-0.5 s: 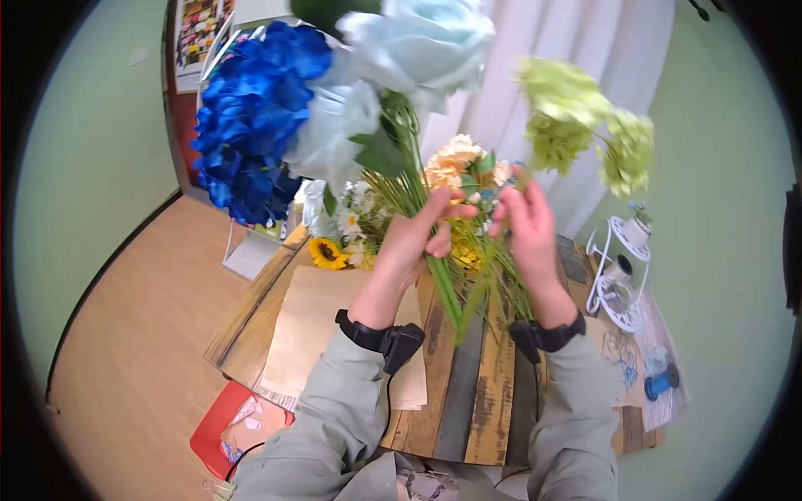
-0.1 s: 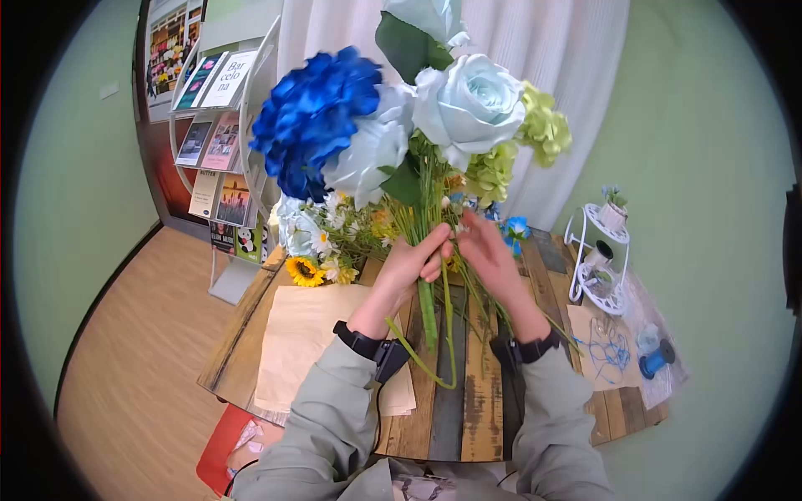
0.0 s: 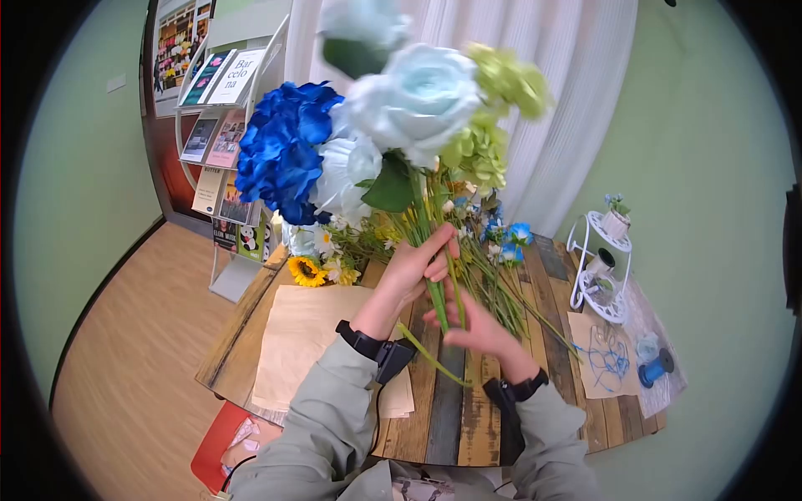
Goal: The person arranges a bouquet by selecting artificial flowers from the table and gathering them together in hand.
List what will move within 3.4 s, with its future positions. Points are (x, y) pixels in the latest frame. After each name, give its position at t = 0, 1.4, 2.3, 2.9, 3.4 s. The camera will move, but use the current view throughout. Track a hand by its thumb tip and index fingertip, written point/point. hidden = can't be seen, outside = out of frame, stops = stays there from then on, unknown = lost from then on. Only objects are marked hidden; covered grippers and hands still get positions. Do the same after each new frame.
blue hydrangea bunch: (288, 150) (501, 181) (508, 135) (485, 125) (420, 137)
light green flower stem: (491, 115) (726, 195) (750, 265) (581, 126) (467, 75)
pale blue rose bunch: (393, 115) (540, 255) stops
left hand: (445, 227)/(453, 236) (516, 268)/(508, 267) (525, 234)/(523, 234) (560, 251)/(550, 239) (500, 228)/(495, 250)
right hand: (442, 333)/(444, 272) (659, 288)/(652, 269) (672, 294)/(668, 281) (552, 278)/(566, 251) (491, 298)/(499, 293)

